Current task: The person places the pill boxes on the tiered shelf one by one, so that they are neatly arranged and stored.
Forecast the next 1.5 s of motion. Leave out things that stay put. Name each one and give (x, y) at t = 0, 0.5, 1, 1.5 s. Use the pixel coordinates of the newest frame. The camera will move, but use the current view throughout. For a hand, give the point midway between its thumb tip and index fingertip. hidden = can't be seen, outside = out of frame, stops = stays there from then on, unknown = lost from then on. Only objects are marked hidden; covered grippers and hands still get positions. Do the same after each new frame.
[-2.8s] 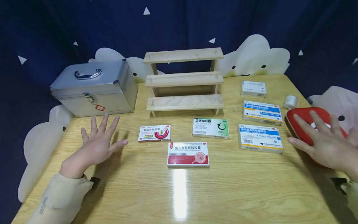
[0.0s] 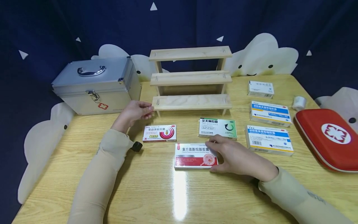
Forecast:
large red and white pill box: (196, 156) (200, 154) (204, 124) (199, 81)
right hand: (209, 157) (213, 153) (219, 124) (213, 80)

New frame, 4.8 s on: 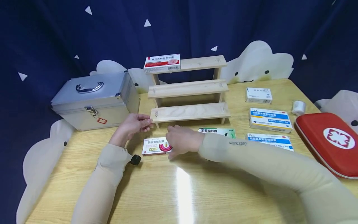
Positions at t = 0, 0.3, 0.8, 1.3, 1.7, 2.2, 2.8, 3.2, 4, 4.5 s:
small white pill box with pink swirl: (158, 146) (159, 146) (161, 146) (165, 146) (171, 139) (180, 130) (191, 124) (200, 120) (216, 99) (218, 76)
right hand: (173, 153) (176, 152) (179, 152) (181, 149) (187, 142) (196, 132) (207, 128) (214, 121) (229, 102) (231, 77)

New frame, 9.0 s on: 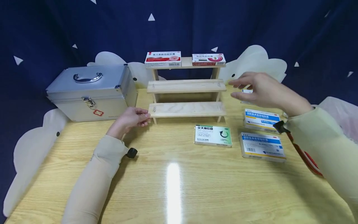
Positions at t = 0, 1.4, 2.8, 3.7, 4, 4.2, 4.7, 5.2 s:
green and white pill box: (213, 136) (212, 135) (212, 134) (197, 106) (189, 97) (184, 92) (170, 83) (165, 84)
right hand: (232, 90) (227, 137) (226, 135) (213, 107) (206, 98) (200, 93) (186, 84) (179, 84)

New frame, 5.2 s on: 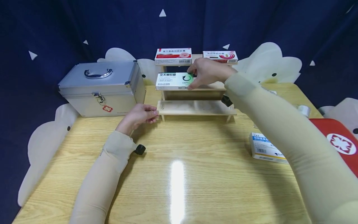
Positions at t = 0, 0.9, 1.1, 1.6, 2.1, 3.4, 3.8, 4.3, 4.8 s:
blue and white pill box: (267, 149) (267, 149) (267, 149) (267, 149) (267, 149) (267, 149) (267, 149) (300, 150) (295, 150)
right hand: (189, 81) (188, 83) (188, 84) (188, 83) (188, 83) (262, 120) (278, 142) (286, 150) (287, 151)

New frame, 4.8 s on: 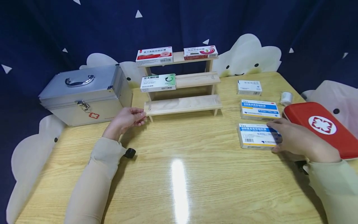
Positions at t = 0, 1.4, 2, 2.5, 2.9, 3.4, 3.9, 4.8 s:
blue and white pill box: (261, 136) (260, 137) (247, 111) (222, 81) (211, 74) (204, 75) (199, 77) (200, 78)
right hand: (271, 139) (270, 137) (255, 111) (233, 80) (221, 73) (214, 74) (209, 75) (210, 76)

